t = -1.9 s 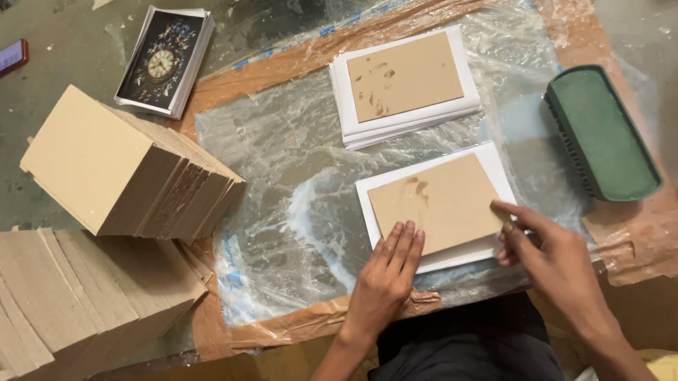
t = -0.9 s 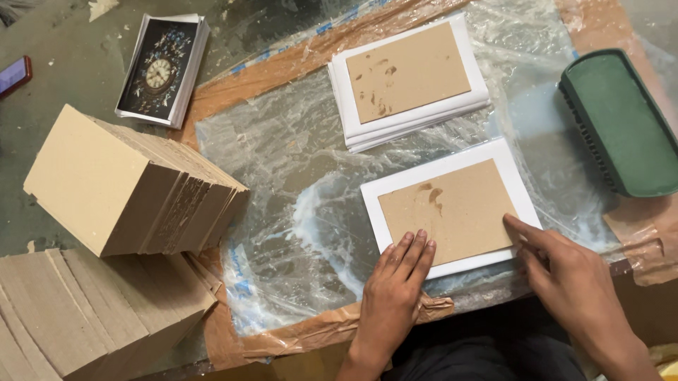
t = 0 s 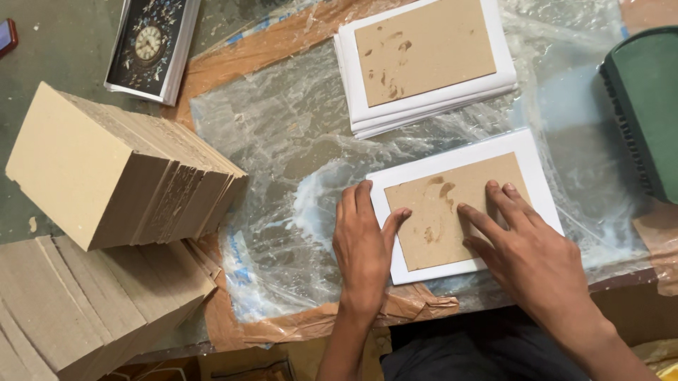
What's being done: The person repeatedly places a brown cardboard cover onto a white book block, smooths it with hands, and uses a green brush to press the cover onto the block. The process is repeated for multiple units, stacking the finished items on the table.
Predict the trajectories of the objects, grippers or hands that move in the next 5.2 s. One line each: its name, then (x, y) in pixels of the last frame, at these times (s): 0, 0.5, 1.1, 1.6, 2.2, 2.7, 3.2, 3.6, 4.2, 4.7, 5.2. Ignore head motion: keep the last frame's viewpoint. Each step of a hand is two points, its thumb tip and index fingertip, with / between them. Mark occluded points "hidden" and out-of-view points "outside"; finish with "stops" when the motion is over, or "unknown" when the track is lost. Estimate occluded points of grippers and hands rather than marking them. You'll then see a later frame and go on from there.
left hand: (409, 212)/(366, 183) (390, 201)/(375, 198) (415, 256)/(385, 225) (409, 278)/(384, 243) (421, 285)/(392, 248) (409, 279)/(392, 248) (405, 284)/(404, 252) (396, 283)/(397, 260) (403, 277)/(397, 275) (402, 279)/(392, 277) (396, 283)/(396, 268)
right hand: (470, 243)/(465, 207) (474, 238)/(470, 203) (474, 236)/(469, 203) (471, 236)/(467, 204) (471, 234)/(467, 203) (469, 234)/(466, 203) (469, 234)/(464, 202) (467, 233)/(462, 201) (467, 232)/(461, 200) (465, 230)/(460, 200) (460, 226)/(457, 195)

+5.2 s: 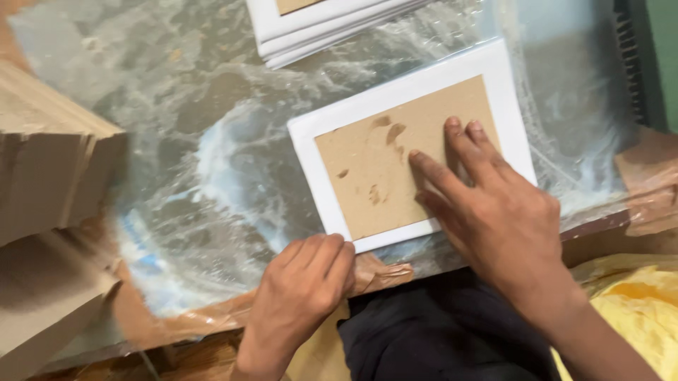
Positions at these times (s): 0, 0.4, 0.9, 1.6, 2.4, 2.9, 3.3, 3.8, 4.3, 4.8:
brown cardboard cover: (408, 158) (408, 158) (408, 158) (408, 158) (408, 158) (413, 162) (416, 168) (408, 174) outside outside
white paper sheet: (412, 152) (412, 152) (412, 152) (412, 152) (419, 167) (411, 172) (422, 175) (418, 191) outside outside
left hand: (345, 265)/(345, 249) (335, 258)/(341, 242) (348, 254)/(342, 255) (347, 248)/(342, 248) (342, 236)/(340, 232) (365, 227)/(352, 173) (381, 225)/(314, 165) (359, 235)/(292, 170) outside (342, 163)/(302, 77)
right hand: (421, 194)/(419, 155) (425, 193)/(420, 153) (430, 199)/(424, 158) (426, 201)/(422, 163) (425, 200)/(425, 163) (428, 214)/(428, 169) (427, 205)/(430, 166) (595, 254)/(592, 204) (652, 283)/(647, 242) outside

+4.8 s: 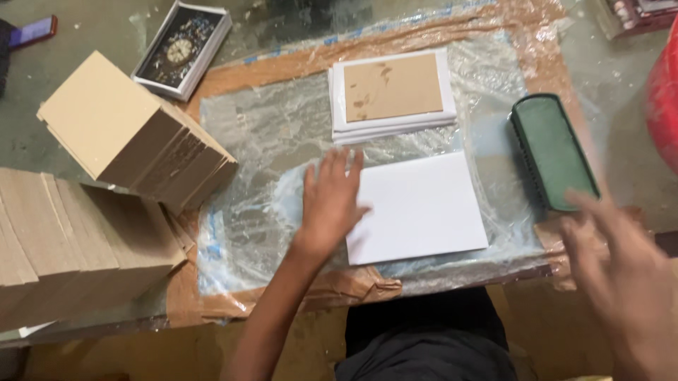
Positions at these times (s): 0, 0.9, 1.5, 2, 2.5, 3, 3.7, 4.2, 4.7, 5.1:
green brush: (553, 151) (550, 202) (315, 221) (551, 170) (556, 178) stops
brown cardboard cover: (99, 114) (99, 114) (99, 114) (91, 125) (142, 74) (405, 207) (408, 215) stops
left hand: (363, 208)/(349, 152) (400, 252)/(397, 217) (491, 313)/(486, 275) (142, 117)/(107, 137) (150, 124)/(141, 122) (360, 264)/(382, 226) (369, 225)/(360, 200) (365, 209)/(337, 182) stops
right hand: (562, 234)/(576, 202) (516, 214)/(545, 166) (312, 243)/(323, 194) (535, 197)/(560, 177) (525, 244)/(540, 208) (454, 230)/(454, 213) (435, 224)/(435, 200) (408, 239)/(402, 209) stops

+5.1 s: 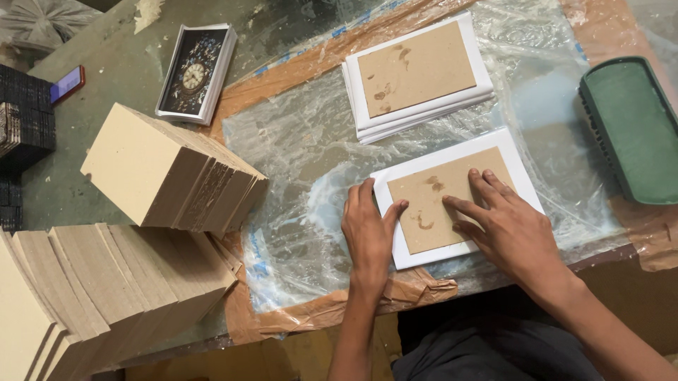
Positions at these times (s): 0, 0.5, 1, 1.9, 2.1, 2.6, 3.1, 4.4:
left hand: (406, 204)/(371, 180) (405, 205)/(360, 185) (410, 206)/(373, 188) (409, 210)/(372, 189) (406, 215)/(371, 193) (418, 254)/(386, 226) (407, 251)/(389, 227) (423, 231)/(380, 182)

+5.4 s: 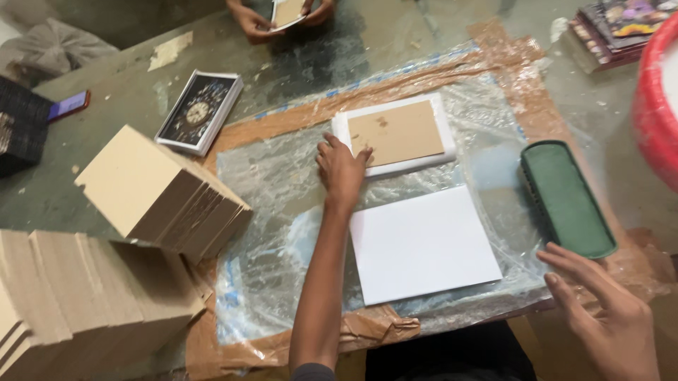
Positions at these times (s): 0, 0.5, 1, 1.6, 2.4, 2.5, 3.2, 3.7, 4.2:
green brush: (568, 199) (558, 159) (511, 201) (432, 243) (315, 268) (347, 243) (544, 175) stops
brown cardboard cover: (395, 133) (386, 144) stops
brown cardboard cover: (128, 180) (128, 180) (128, 180) (128, 180) (128, 180) (128, 180) (134, 177) (412, 243) (416, 246)
left hand: (366, 155)/(326, 134) (366, 300)/(349, 236) (362, 301)/(347, 239) (364, 303)/(348, 239) (542, 318)/(519, 273) (500, 341)/(489, 299) (176, 172)/(153, 181) (373, 298)/(391, 265) (384, 307)/(399, 271)
right hand: (549, 279)/(546, 249) (535, 179)/(557, 149) (517, 237)/(518, 204) (420, 266)/(423, 226) (310, 282)/(321, 239) (351, 264)/(360, 226) (474, 262)/(474, 229) (477, 254)/(470, 233) (474, 266)/(469, 249)

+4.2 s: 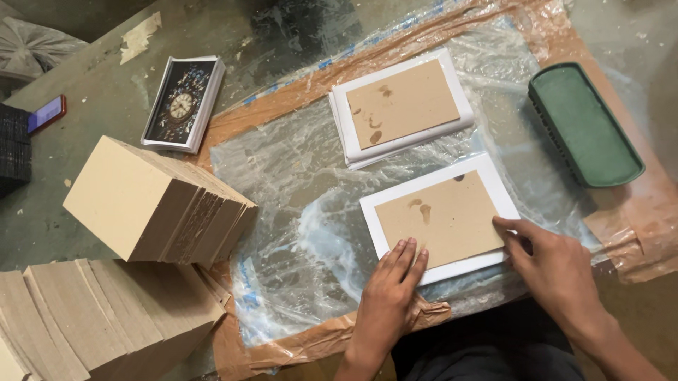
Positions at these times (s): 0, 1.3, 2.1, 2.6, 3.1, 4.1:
brown cardboard cover: (439, 220) (439, 224) (439, 224) (439, 224) (439, 224) (388, 106)
white paper sheet: (441, 220) (441, 220) (441, 220) (441, 220) (442, 226) (391, 109)
left hand: (409, 288)/(424, 250) (390, 230)/(362, 207) (390, 230)/(362, 209) (389, 238)/(365, 228) (381, 235)/(372, 233) (360, 134)/(312, 115)
right hand: (506, 237)/(498, 219) (457, 247)/(435, 220) (451, 246)/(436, 223) (447, 247)/(435, 222) (444, 250)/(433, 223) (545, 246)/(541, 213)

